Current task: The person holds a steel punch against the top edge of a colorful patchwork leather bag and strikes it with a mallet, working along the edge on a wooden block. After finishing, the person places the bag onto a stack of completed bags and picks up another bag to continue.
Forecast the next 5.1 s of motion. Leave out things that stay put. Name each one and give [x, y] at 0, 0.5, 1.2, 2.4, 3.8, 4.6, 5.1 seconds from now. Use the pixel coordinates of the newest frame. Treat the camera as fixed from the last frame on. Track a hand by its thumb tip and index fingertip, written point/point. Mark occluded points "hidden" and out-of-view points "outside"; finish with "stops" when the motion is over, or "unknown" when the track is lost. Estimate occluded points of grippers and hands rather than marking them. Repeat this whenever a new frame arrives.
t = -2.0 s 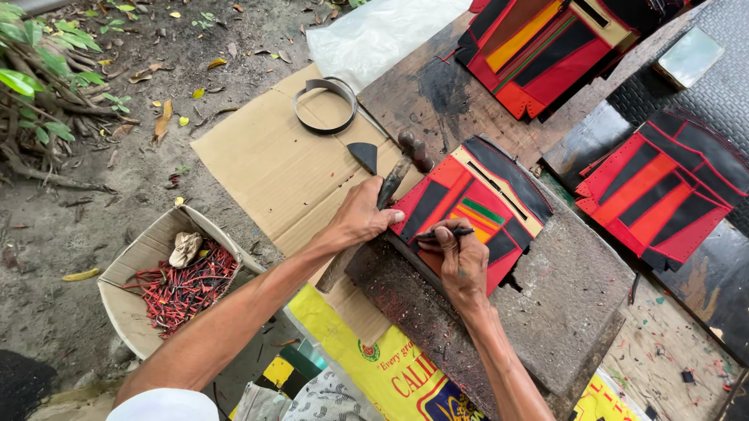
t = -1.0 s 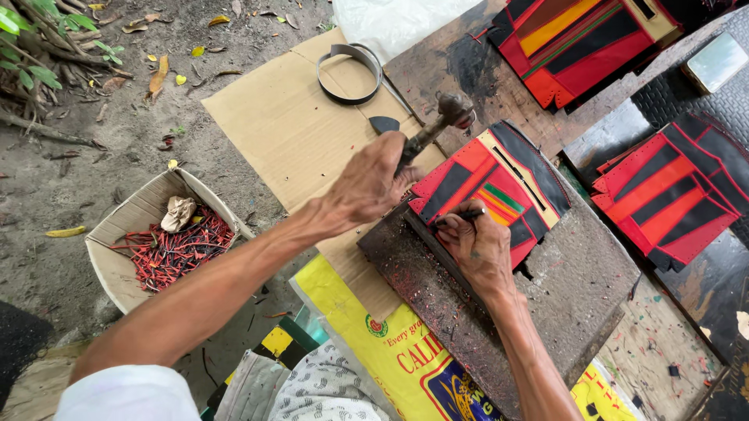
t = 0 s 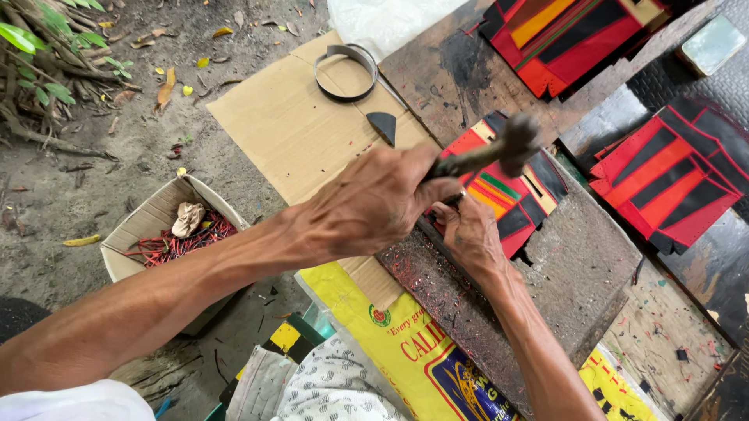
ball-peen hammer with wooden handle: [438, 171] [436, 176] [421, 163] [558, 41] [404, 120] [422, 124] [438, 147]
thin steel punch: [449, 202] [453, 197] [453, 190] [487, 175] [481, 164] [461, 173] [458, 174]
patchwork leather bag with yellow triangle and green stripe: [493, 187] [493, 187] [493, 187] [493, 187] [484, 141] [495, 139] [495, 139]
left hand: [450, 188]/[421, 182] [442, 193]/[416, 177] [425, 180]/[395, 173] [570, 83]/[532, 84] [421, 149]/[411, 125] [441, 135]/[409, 137] [453, 162]/[421, 157]
right hand: [440, 202]/[441, 202] [442, 195]/[441, 192] [445, 181]/[445, 186] [468, 176]/[472, 186] [475, 159]/[471, 164] [451, 173]/[452, 178] [449, 177]/[451, 172]

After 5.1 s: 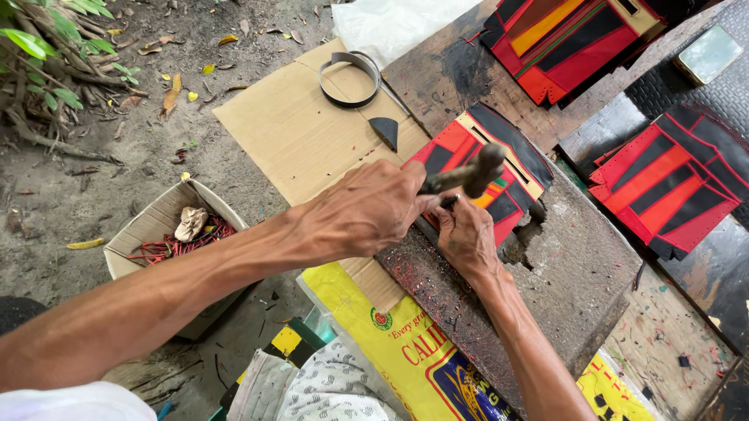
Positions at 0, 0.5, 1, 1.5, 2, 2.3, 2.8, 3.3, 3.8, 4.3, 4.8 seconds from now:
ball-peen hammer with wooden handle: [426, 186] [472, 121] [421, 187] [429, 190] [481, 158] [438, 197] [431, 189] [461, 192] [450, 202] [432, 200] [467, 196]
thin steel punch: [448, 202] [451, 200] [456, 209] [458, 207] [460, 211] [457, 213] [466, 214] [463, 217] [461, 217] [468, 220] [469, 222]
left hand: [440, 202]/[409, 194] [470, 153]/[451, 152] [426, 205]/[395, 198] [438, 204]/[405, 196] [480, 185]/[453, 174] [441, 214]/[412, 205] [436, 206]/[403, 199] [466, 215]/[431, 204] [457, 222]/[426, 208] [435, 215]/[402, 208] [473, 217]/[445, 202]
right hand: [439, 206]/[441, 200] [439, 204]/[442, 198] [454, 205]/[452, 204] [446, 208]/[447, 212] [446, 210]/[448, 207] [447, 213]/[445, 207] [462, 215]/[459, 212] [451, 214]/[453, 212] [449, 218]/[454, 211] [465, 216]/[464, 211] [458, 220]/[455, 221]

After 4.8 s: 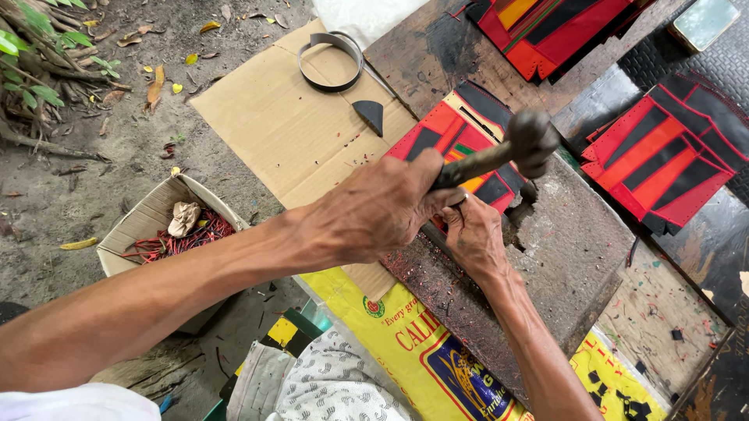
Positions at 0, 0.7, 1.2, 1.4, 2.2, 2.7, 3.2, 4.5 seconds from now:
ball-peen hammer with wooden handle: [447, 177] [389, 171] [363, 119] [366, 119] [364, 123] [359, 113] [379, 161] [434, 142]
thin steel punch: [454, 205] [458, 203] [457, 193] [449, 189] [446, 189] [444, 190] [441, 190] [436, 194]
patchwork leather bag with yellow triangle and green stripe: [463, 159] [463, 159] [453, 141] [452, 138] [451, 142] stops
left hand: [453, 199]/[425, 184] [396, 189]/[371, 186] [388, 149]/[371, 127] [385, 146]/[369, 126] [384, 148]/[368, 130] [377, 122]/[361, 116] [402, 179]/[375, 176] [462, 165]/[430, 156]
right hand: [443, 202]/[440, 204] [445, 201]/[453, 205] [452, 186]/[449, 190] [442, 187]/[441, 191] [436, 186]/[435, 190] [435, 189]/[433, 193] [437, 193]/[436, 195] [425, 196]/[429, 188]

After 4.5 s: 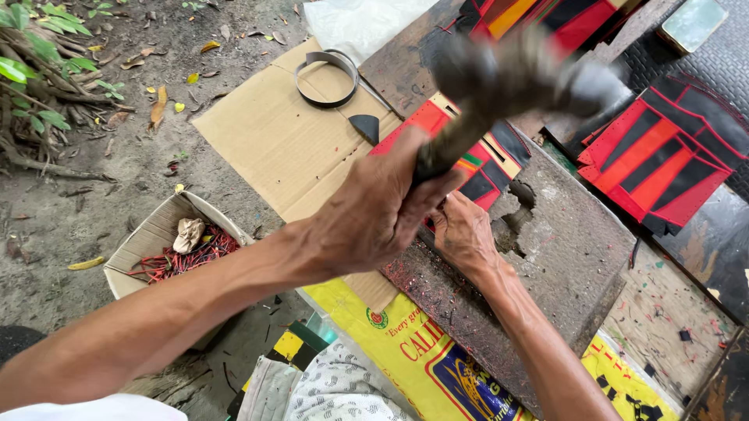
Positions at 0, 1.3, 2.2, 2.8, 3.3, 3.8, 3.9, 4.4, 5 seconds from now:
ball-peen hammer with wooden handle: [431, 160] [381, 205] [432, 204] [484, 165] [393, 208] stops
thin steel punch: [440, 205] [453, 211] [456, 220] [451, 218] [447, 215] [457, 212] [455, 212] [474, 220] [469, 223]
left hand: [457, 181]/[428, 173] [381, 221]/[361, 216] [444, 218]/[414, 205] [489, 195]/[461, 183] [398, 223]/[372, 221] [388, 224]/[366, 221] [389, 226]/[366, 221] stops
right hand: [430, 207]/[433, 198] [447, 211]/[447, 212] [443, 213]/[441, 208] [445, 215]/[443, 214] [438, 211]/[443, 213] [450, 211]/[450, 213] [450, 211]/[447, 213] [464, 220]/[462, 221] [460, 225]/[460, 224]

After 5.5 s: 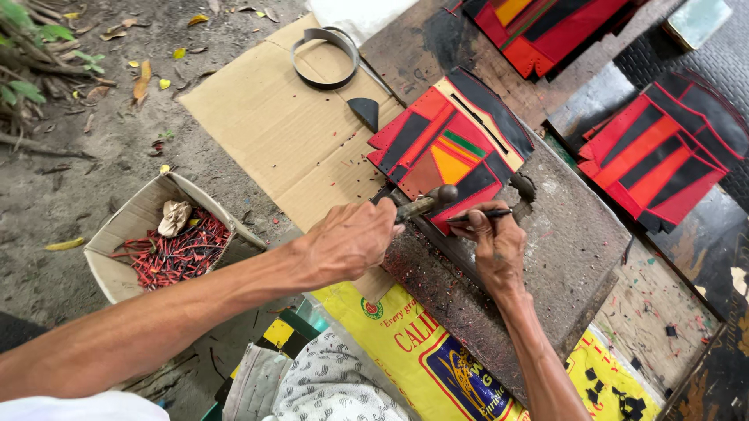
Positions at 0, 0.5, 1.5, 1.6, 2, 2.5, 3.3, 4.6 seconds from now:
ball-peen hammer with wooden handle: [399, 215] [411, 216] [385, 198] [391, 197] [434, 222] [438, 208] [452, 188] [388, 199]
thin steel punch: [480, 216] [469, 215] [463, 220] [460, 218] [459, 222] [454, 223] [454, 220] [464, 216]
left hand: [400, 231]/[375, 227] [413, 228]/[388, 224] [389, 214]/[364, 210] [395, 213]/[371, 204] [455, 234]/[414, 220] [452, 224]/[423, 210] [463, 212]/[435, 198] [390, 216]/[362, 209]
right hand: [474, 212]/[470, 214] [468, 217]/[463, 211] [449, 218]/[454, 217] [448, 219]/[455, 216] [446, 223]/[451, 219] [445, 223]/[450, 221] [445, 223]/[447, 211] [453, 216]/[452, 215]

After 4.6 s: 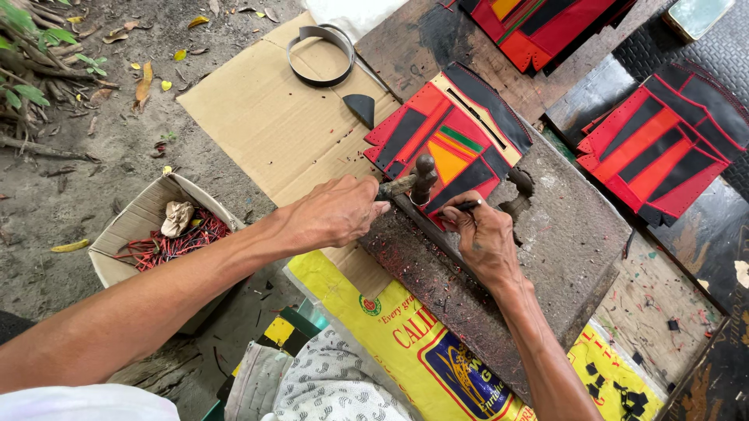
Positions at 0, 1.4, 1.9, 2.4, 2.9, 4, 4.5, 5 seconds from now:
ball-peen hammer with wooden handle: [385, 192] [430, 210] [432, 209] [416, 194] [431, 171] [343, 153] [353, 129] [355, 98]
thin steel punch: [461, 208] [450, 215] [454, 212] [444, 207] [441, 208] [477, 270] [506, 228] [550, 170]
left hand: [387, 209]/[360, 203] [433, 232]/[406, 215] [439, 230]/[410, 209] [425, 212]/[396, 199] [438, 199]/[410, 191] [360, 167]/[339, 171] [376, 152]/[363, 140] [369, 109]/[362, 99]
right hand: [450, 208]/[450, 208] [444, 214]/[445, 209] [446, 214]/[451, 206] [437, 211]/[439, 207] [438, 212]/[439, 206] [476, 263]/[454, 263] [511, 216]/[489, 223] [551, 155]/[542, 153]

